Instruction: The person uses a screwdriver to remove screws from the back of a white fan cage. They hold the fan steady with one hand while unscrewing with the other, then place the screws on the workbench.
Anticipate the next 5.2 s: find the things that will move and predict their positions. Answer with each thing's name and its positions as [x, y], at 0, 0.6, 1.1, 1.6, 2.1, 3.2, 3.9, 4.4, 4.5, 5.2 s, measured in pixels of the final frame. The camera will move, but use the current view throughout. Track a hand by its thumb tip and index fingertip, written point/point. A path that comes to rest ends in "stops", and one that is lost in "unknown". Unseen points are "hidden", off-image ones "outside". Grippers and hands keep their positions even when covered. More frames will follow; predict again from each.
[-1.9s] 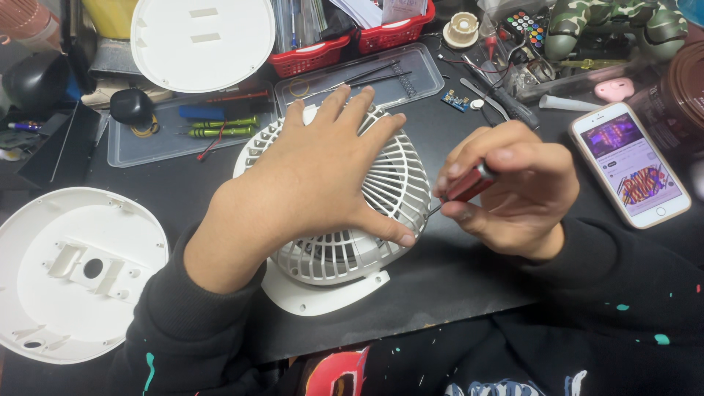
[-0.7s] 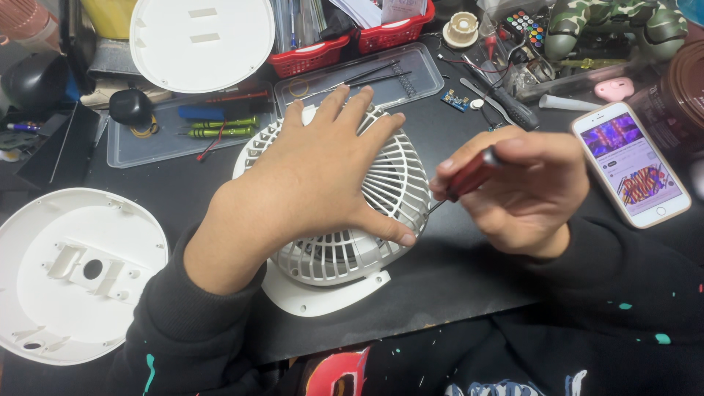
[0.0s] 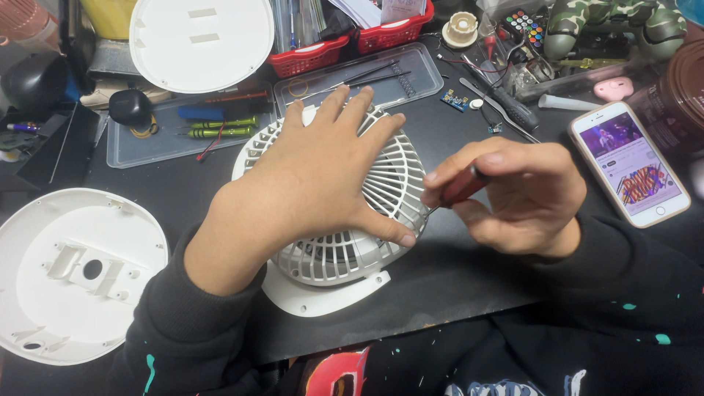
white fan cage: [331, 204] [331, 204] [331, 204] [330, 204] [331, 204] [332, 203] [327, 200] [349, 205] [356, 208] [369, 228]
red-handled screwdriver: [459, 188] [461, 180] [465, 193] [458, 185] [469, 195] [510, 161] [499, 154] [553, 137] [560, 136] [599, 137]
left hand: [413, 249]/[397, 113] [411, 248]/[396, 114] [411, 249]/[396, 114] [411, 249]/[396, 113] [411, 248]/[396, 114] [411, 246]/[396, 113] [416, 220]/[353, 98] [380, 293]/[409, 160] [373, 304]/[419, 174] [400, 320]/[448, 200]
right hand: [456, 203]/[488, 162] [460, 201]/[498, 140] [456, 213]/[495, 174] [468, 199]/[487, 158] [459, 216]/[495, 172] [526, 161]/[554, 111] [513, 157]/[544, 119] [578, 135]/[629, 86] [590, 132]/[641, 82] [616, 149]/[632, 109]

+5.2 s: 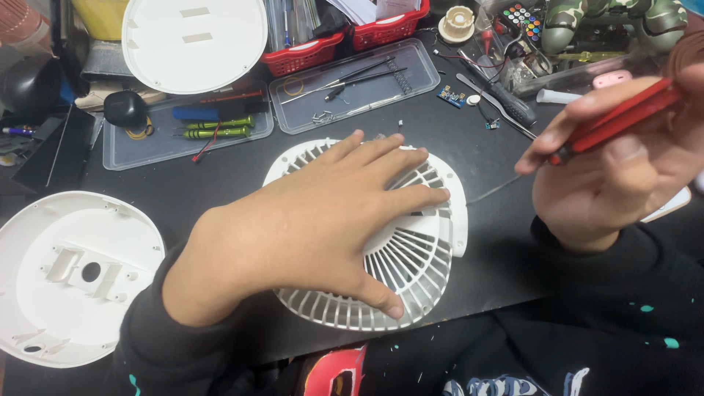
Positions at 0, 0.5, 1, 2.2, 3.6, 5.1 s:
white fan cage: [363, 229] [380, 225] [381, 220] [373, 211] stops
red-handled screwdriver: [594, 134] [614, 234] [594, 213] [526, 224] [519, 229] [520, 218]
left hand: [395, 321]/[443, 200] [469, 279]/[459, 159] [472, 259]/[447, 141] [455, 248]/[439, 141] stops
right hand: [611, 146]/[628, 105] [660, 242]/[617, 203] [604, 229]/[671, 180] [519, 245]/[559, 221] [493, 245]/[539, 219] [493, 233]/[550, 198]

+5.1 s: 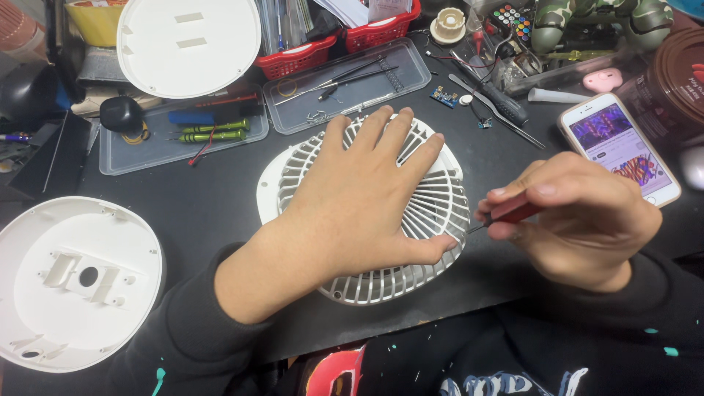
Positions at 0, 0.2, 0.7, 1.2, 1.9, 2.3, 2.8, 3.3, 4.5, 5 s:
right hand: [483, 228]/[537, 192] [486, 237]/[530, 199] [521, 224]/[539, 187] [487, 246]/[533, 196] [528, 220]/[541, 185] [497, 239]/[545, 199] [501, 243]/[545, 191] [533, 219]/[548, 181] [528, 245]/[555, 175] [504, 228]/[551, 174]

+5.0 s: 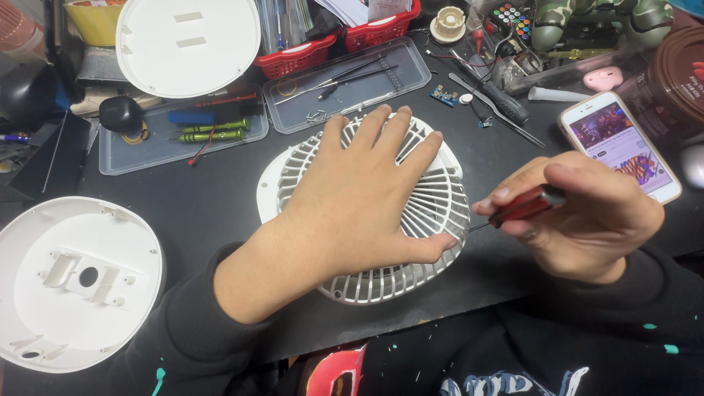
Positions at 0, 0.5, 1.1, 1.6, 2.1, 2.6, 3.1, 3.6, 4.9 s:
right hand: [505, 228]/[552, 173] [537, 211]/[569, 161] [493, 226]/[548, 177] [530, 217]/[554, 171] [520, 224]/[561, 170] [504, 226]/[555, 180] [519, 239]/[559, 184] [531, 210]/[561, 165] [497, 236]/[560, 201]

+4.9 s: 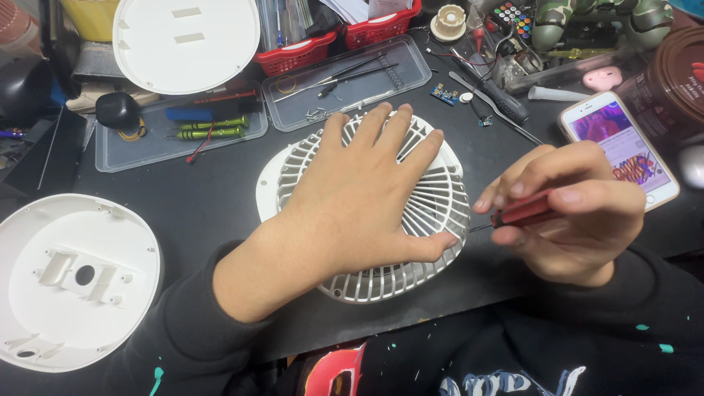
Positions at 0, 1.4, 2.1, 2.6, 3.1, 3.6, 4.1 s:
right hand: [498, 235]/[563, 200] [525, 220]/[555, 190] [536, 221]/[566, 184] [515, 229]/[563, 183] [501, 236]/[562, 201] [523, 220]/[563, 179] [501, 236]/[558, 207]

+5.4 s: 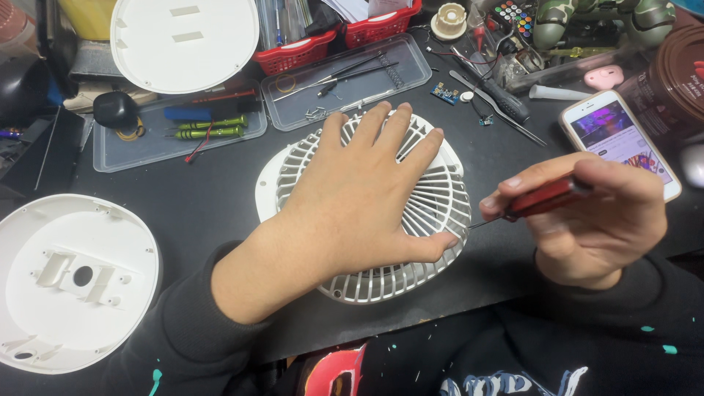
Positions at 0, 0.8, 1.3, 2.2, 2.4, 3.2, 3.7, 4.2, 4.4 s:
red-handled screwdriver: [535, 202] [518, 218] [518, 224] [520, 215] [513, 219] [511, 218] [508, 218] [506, 205] [511, 205]
right hand: [538, 209]/[584, 170] [503, 231]/[555, 205] [518, 239]/[548, 205] [500, 238]/[553, 188] [495, 238]/[544, 186] [495, 232]/[547, 190] [494, 253]/[545, 197] [515, 226]/[553, 174] [525, 216]/[548, 179]

